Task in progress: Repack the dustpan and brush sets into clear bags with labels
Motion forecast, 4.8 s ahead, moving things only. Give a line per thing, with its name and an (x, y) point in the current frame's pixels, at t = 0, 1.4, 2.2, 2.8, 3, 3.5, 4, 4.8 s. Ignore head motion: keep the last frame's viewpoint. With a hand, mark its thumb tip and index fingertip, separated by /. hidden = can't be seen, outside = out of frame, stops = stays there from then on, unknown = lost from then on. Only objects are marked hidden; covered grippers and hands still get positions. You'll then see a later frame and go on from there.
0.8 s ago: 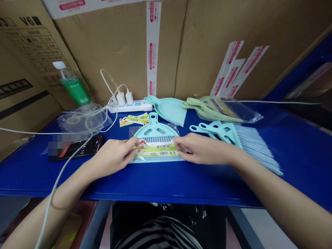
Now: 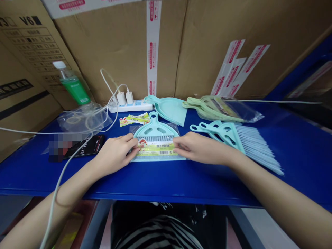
left hand: (139, 147)/(134, 151) (146, 154)/(145, 154) (140, 147)/(133, 154) stops
right hand: (174, 149)/(185, 152) (179, 153)/(161, 153) (187, 144)/(179, 154) (183, 145)/(180, 153) stops

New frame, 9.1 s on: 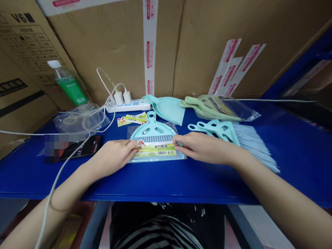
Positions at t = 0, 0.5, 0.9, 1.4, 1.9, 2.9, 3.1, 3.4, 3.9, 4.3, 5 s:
right hand: (175, 147)/(178, 151) (175, 147)/(179, 152) (175, 147)/(179, 152) (175, 147)/(178, 152) (175, 147)/(178, 152) (178, 148)/(178, 153) (176, 146)/(176, 153) (168, 152)/(162, 154) (177, 149)/(160, 153) stops

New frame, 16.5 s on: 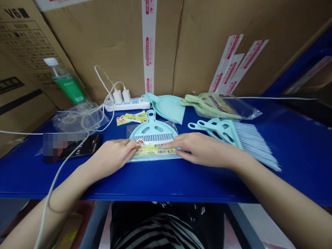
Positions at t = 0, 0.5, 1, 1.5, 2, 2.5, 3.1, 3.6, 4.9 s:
left hand: (135, 149)/(132, 152) (136, 149)/(132, 152) (135, 149)/(131, 152) (135, 149)/(131, 152) (135, 149)/(131, 152) (135, 149)/(132, 152) (135, 150)/(131, 153) (134, 149)/(131, 152) (128, 155)/(134, 154)
right hand: (177, 151)/(158, 149) (177, 150)/(158, 149) (177, 151)/(158, 148) (177, 151)/(157, 148) (177, 151)/(157, 148) (176, 150)/(161, 149) (171, 141)/(164, 130) (176, 144)/(163, 129) (191, 127)/(185, 123)

